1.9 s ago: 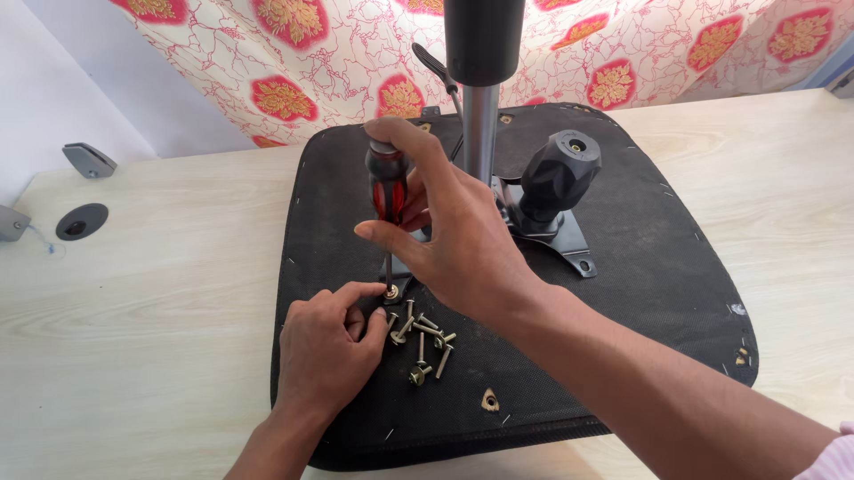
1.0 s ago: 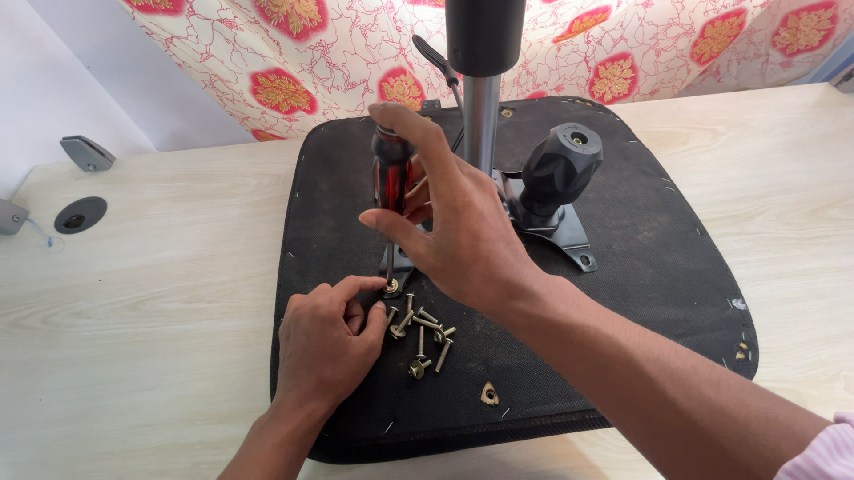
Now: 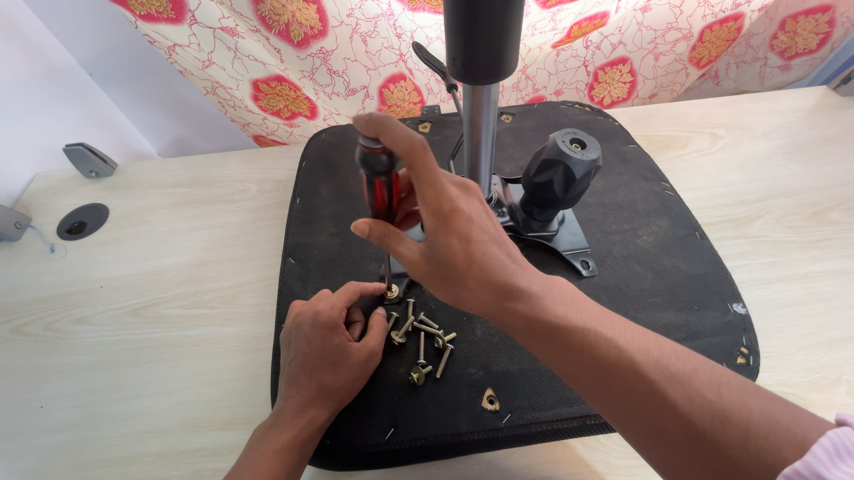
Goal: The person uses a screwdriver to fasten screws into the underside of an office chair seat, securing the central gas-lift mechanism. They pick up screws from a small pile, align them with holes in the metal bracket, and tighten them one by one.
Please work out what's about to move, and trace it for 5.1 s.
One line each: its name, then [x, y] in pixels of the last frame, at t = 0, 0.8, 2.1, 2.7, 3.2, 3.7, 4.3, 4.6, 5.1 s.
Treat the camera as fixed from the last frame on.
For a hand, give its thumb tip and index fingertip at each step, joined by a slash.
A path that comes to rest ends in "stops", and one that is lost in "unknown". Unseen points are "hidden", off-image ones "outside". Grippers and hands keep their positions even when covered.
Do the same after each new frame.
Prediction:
red and black screwdriver: [379, 192] [373, 193] [379, 194] [366, 197] [370, 197] [389, 191] [591, 142] [686, 212] [767, 252]
left hand: [379, 312]/[384, 297] [379, 311]/[382, 298] [380, 312]/[381, 297] [379, 312]/[382, 299] [380, 312]/[383, 297] [375, 313]/[377, 299] [348, 302]/[375, 295] [381, 312]/[376, 306] [404, 337]/[398, 319]
right hand: [360, 232]/[371, 119] [362, 225]/[366, 117] [358, 226]/[366, 115] [356, 234]/[344, 123] [350, 237]/[355, 120] [375, 224]/[393, 122] [571, 142]/[586, 126] [680, 204]/[699, 200] [774, 252]/[786, 253]

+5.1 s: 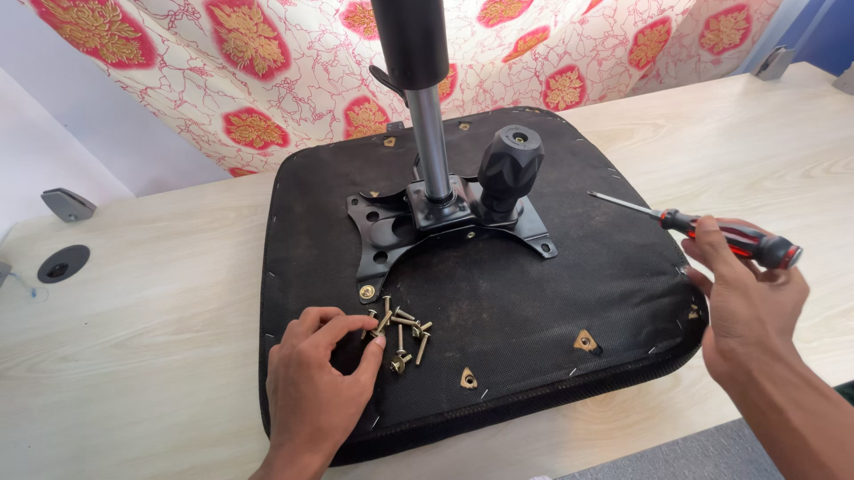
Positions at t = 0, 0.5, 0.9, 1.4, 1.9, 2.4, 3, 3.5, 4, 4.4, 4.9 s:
red and black screwdriver: [702, 229] [699, 245] [694, 282] [631, 356] [661, 327] [671, 317] [649, 300] [620, 290] [586, 275] [579, 277] [575, 275]
black chair seat with gas-lift mechanism: [462, 263] [462, 263] [462, 263] [414, 276] [424, 274] [438, 274] [438, 274] [438, 274] [439, 263] [434, 265] [433, 267]
brass screw: [382, 324] [376, 312] [351, 292] [263, 280] [361, 260] [469, 322] [464, 308] [461, 303] hidden hidden hidden
left hand: [379, 342]/[373, 326] [374, 327]/[366, 318] [348, 306]/[339, 297] [259, 288]/[250, 285] [361, 274]/[351, 278] [469, 338]/[461, 334] [464, 325]/[458, 323] [465, 307]/[467, 297] [481, 313]/[483, 300] [483, 314]/[484, 304] [477, 319]/[476, 302]
right hand: [707, 228]/[719, 228] [705, 245]/[713, 242] [702, 286]/[701, 283] [651, 360]/[635, 350] [689, 312]/[669, 323] [693, 317]/[740, 312] [676, 294]/[717, 285] [625, 300]/[659, 289] [584, 290]/[592, 280] [573, 292]/[583, 280] [566, 298]/[583, 278]

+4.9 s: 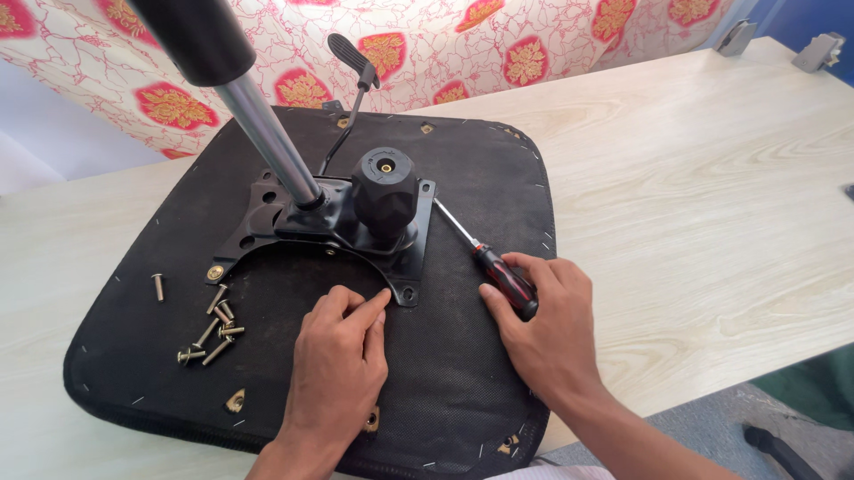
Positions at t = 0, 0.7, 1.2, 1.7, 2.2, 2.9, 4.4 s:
red and black screwdriver: [492, 264] [473, 204] [449, 210] [437, 192] [425, 173] stops
left hand: [385, 317]/[387, 298] [376, 321]/[373, 324] [370, 331]/[371, 301] [374, 336]/[388, 308] [376, 339]/[390, 311] [384, 344]/[391, 311] [371, 351]/[381, 312]
right hand: [483, 289]/[504, 266] [477, 213]/[488, 205] [431, 231]/[431, 179] [428, 216]/[410, 188] [421, 209]/[403, 188] [421, 213]/[404, 193] [429, 216]/[420, 204]

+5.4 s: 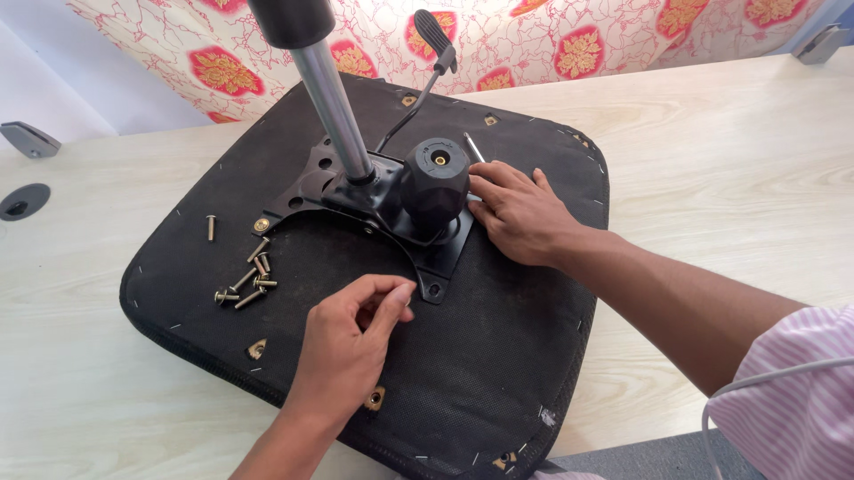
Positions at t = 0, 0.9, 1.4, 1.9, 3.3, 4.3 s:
red and black screwdriver: [478, 153] [478, 153] [499, 186] [541, 173] [464, 155] [461, 160]
left hand: [406, 294]/[412, 297] [435, 270]/[439, 280] [448, 271]/[442, 271] [446, 287]/[437, 276] [438, 286]/[433, 280] [438, 288]/[435, 279]
right hand: [472, 205]/[462, 182] [473, 204]/[461, 179] [482, 229]/[497, 178] [543, 189]/[577, 158] [459, 146]/[486, 56] [448, 154]/[458, 66]

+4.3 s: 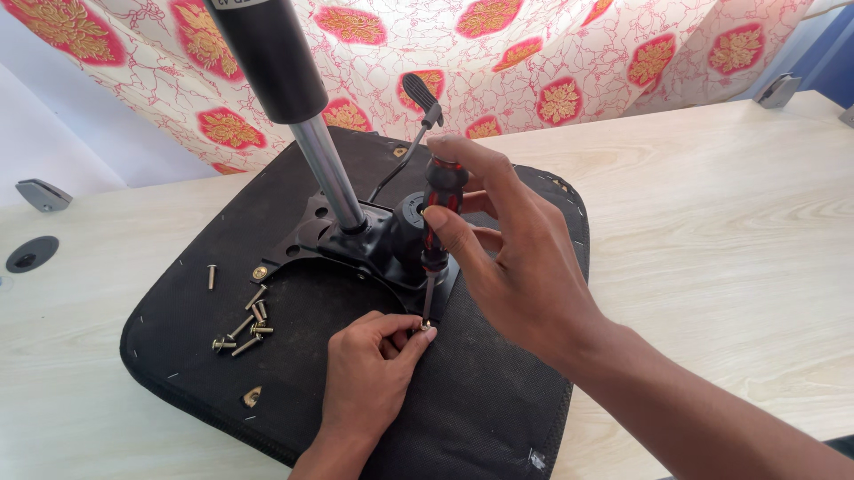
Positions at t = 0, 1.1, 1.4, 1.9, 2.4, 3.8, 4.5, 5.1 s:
red and black screwdriver: [439, 224] [426, 231] [424, 231] [423, 234] [419, 228] [421, 226] [415, 225] [421, 233]
right hand: [429, 216]/[435, 141] [403, 261]/[408, 163] [406, 259]/[408, 155] [400, 265]/[402, 163] [407, 250]/[398, 149] [411, 246]/[403, 142] [413, 240]/[394, 145] [401, 257]/[396, 168]

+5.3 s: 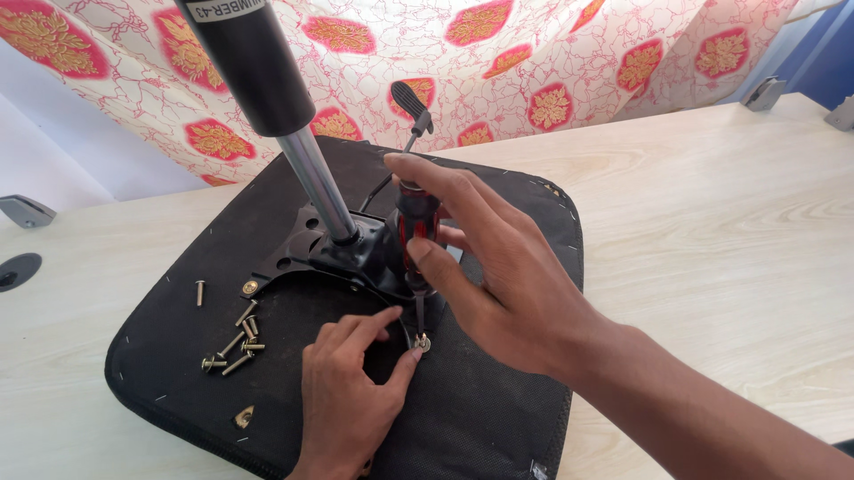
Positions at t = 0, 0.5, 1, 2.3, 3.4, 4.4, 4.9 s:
right hand: [414, 244]/[391, 157] [419, 245]/[411, 151] [391, 261]/[377, 174] [398, 250]/[394, 170] [391, 252]/[385, 166] [405, 234]/[385, 161] [387, 263]/[376, 176]

